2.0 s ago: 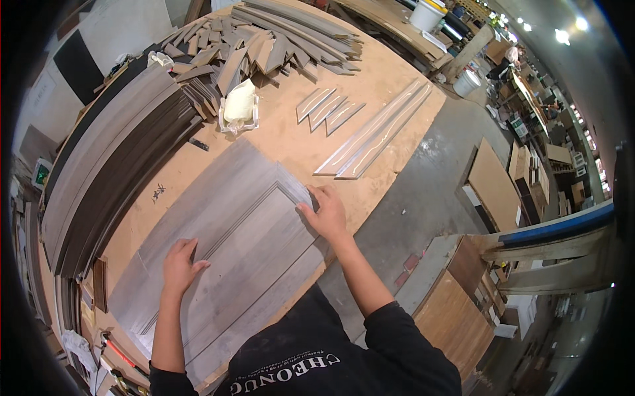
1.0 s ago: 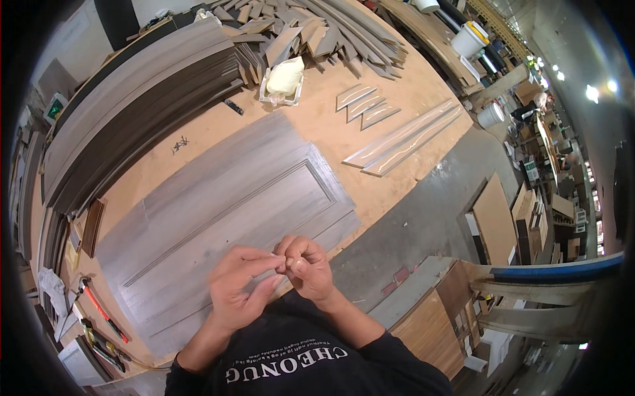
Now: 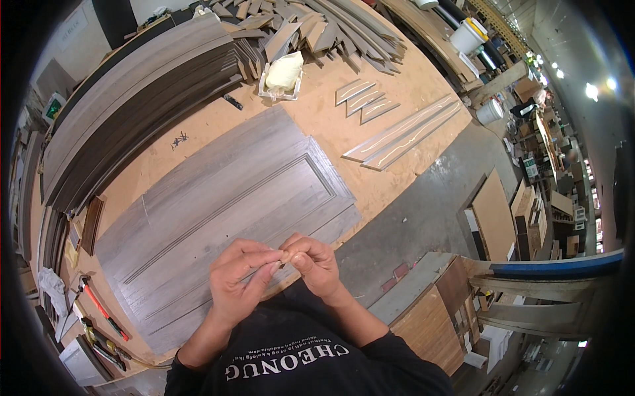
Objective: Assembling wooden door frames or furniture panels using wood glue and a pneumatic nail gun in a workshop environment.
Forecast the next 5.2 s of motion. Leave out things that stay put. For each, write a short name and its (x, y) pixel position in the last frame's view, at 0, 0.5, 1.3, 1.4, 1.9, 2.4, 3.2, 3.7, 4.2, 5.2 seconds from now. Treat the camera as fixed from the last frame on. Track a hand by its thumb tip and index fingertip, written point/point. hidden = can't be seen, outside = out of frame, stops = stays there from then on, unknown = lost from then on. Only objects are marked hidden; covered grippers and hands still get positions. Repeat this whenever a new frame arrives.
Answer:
short mitred wood trim strip: (350, 90) (350, 90) (350, 90) (350, 90) (329, 89) (352, 134) (298, 228) (307, 235) (309, 235) (322, 249)
left hand: (275, 264)/(277, 255) (269, 258)/(269, 254) (298, 215)/(306, 207) (309, 174)/(313, 169) (310, 106)/(314, 88) (315, 160)/(312, 139) (272, 269)/(261, 228) (279, 271)/(268, 230) (279, 271)/(267, 230) (266, 269)/(303, 258)
right hand: (293, 259)/(283, 262) (280, 260)/(271, 246) (357, 183)/(360, 186) (358, 186)/(360, 190) (337, 186)/(337, 188) (346, 174)/(339, 170) (291, 235)/(287, 216) (298, 244)/(287, 214) (305, 245)/(293, 212) (325, 241)/(289, 241)

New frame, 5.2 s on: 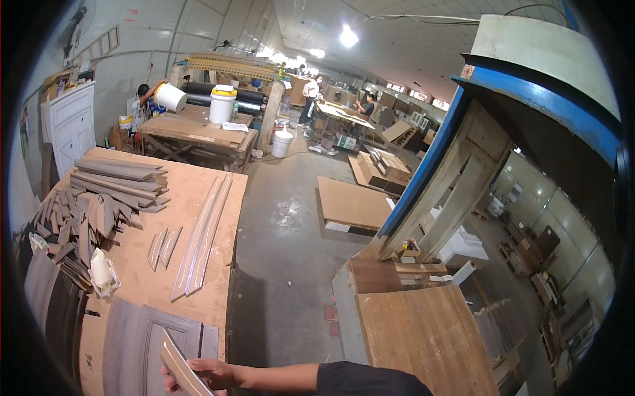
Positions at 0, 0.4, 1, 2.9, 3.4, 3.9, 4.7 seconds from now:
grey wooden door panel: (164, 351) (164, 351) (164, 351) (164, 351) outside outside outside
short mitred wood trim strip: (184, 368) (171, 377) hidden hidden hidden hidden hidden
left hand: outside/(206, 381) (188, 391)/(196, 370) unknown
right hand: (190, 363)/(175, 377) (189, 361)/(177, 379) outside outside (209, 307)/(209, 301) (203, 313)/(205, 308) (191, 299)/(190, 297)

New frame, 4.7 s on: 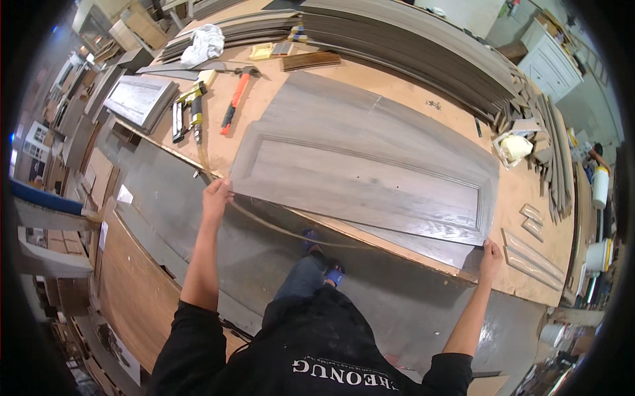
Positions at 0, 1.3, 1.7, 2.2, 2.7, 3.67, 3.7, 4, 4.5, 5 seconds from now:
grey wooden door panel: (377, 186) (376, 185) (372, 185) (367, 182) (360, 179) (349, 177) (348, 177) (345, 176) (348, 178) (350, 179)
left hand: (229, 179)/(233, 181) (236, 192)/(235, 175) (237, 195)/(238, 176) (238, 191)/(238, 176) (232, 187)/(235, 175) (238, 189)/(234, 175) (238, 189)/(233, 175) (237, 190)/(234, 176) (240, 187)/(236, 174) (245, 196)/(241, 183)
right hand: (487, 241)/(486, 240) (250, 192)/(250, 167) (250, 194)/(248, 170) (248, 188)/(246, 164) (249, 187)/(245, 164) (251, 189)/(245, 164) (250, 189)/(245, 164) (250, 189)/(243, 165) (251, 188)/(244, 165) (256, 200)/(247, 174)

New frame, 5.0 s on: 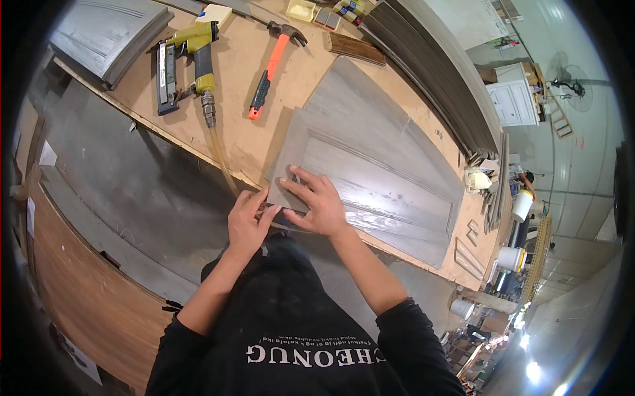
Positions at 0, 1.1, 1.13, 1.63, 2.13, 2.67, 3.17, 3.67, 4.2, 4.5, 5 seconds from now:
grey wooden door panel: (377, 194) (379, 193) (381, 195) (385, 199) (373, 188) (370, 185) (376, 188) (382, 191) (388, 195) (402, 198) (405, 209)
short mitred wood trim strip: (289, 154) (288, 155) (289, 156) (287, 157) (287, 157) (289, 156) (291, 154) (292, 153) (294, 151) (274, 149) (273, 183)
yellow pneumatic nail gun: (189, 61) (189, 61) (189, 61) (195, 59) (211, 189) (217, 194) (217, 192) (218, 195) (203, 154) hidden hidden
left hand: (276, 206)/(266, 188) (250, 187)/(245, 177) (242, 166)/(236, 154) (190, 88)/(186, 59) (211, 208)/(208, 184) (216, 214)/(216, 191) (217, 212)/(217, 189) (218, 215)/(218, 192) (201, 167)/(195, 166) (240, 38)/(238, 24) (274, 72)/(273, 63)

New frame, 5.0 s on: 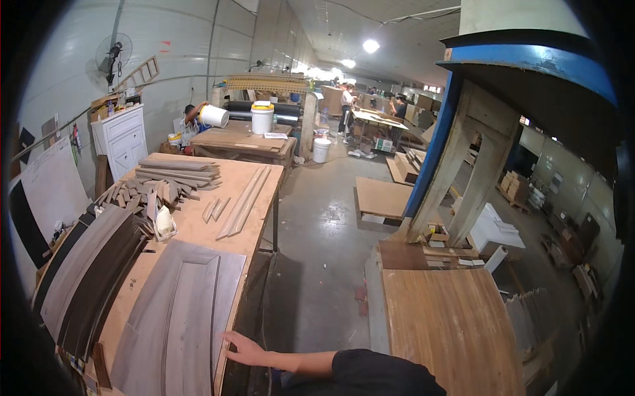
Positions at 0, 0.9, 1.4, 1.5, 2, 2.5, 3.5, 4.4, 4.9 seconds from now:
grey wooden door panel: (193, 322) (186, 346) (171, 330) (190, 332) (200, 344) (207, 334) (215, 339) stops
short mitred wood trim strip: outside outside outside (265, 394) (274, 374) (276, 367) (281, 347) stops
left hand: outside outside (255, 390)/(245, 392) (251, 389)/(242, 392) outside/(254, 395) (265, 385)/(259, 382) (289, 372)/(278, 376) stops
right hand: (224, 355)/(217, 337) (192, 322)/(193, 301) (249, 335)/(155, 301) (303, 318)/(203, 296) unknown

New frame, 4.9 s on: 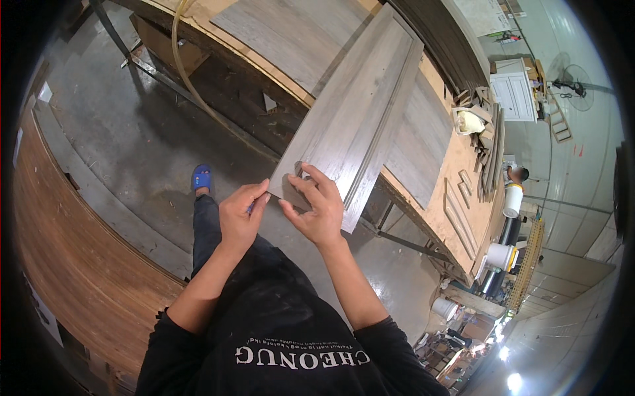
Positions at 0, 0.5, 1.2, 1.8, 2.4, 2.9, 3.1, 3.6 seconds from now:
grey wooden door panel: (349, 123) (365, 108) (374, 84) (373, 93) (371, 101) (354, 118) (353, 120) (353, 124)
short mitred wood trim strip: (310, 208) (311, 209) (315, 206) (312, 211) (321, 201) (316, 207) stops
yellow pneumatic nail gun: outside outside outside outside (180, 96) (213, 161) (219, 159) (219, 162)
left hand: (267, 198)/(267, 182) (264, 200)/(263, 184) outside outside (170, 124)/(181, 94) (201, 184)/(205, 170) (202, 187)/(212, 175) (202, 192)/(216, 177)
right hand: (287, 203)/(293, 178) (285, 201)/(289, 180) (311, 181)/(324, 172) (293, 191)/(310, 185) (274, 195)/(294, 164) (277, 208)/(298, 174) (279, 206)/(304, 173) (278, 209)/(303, 177)

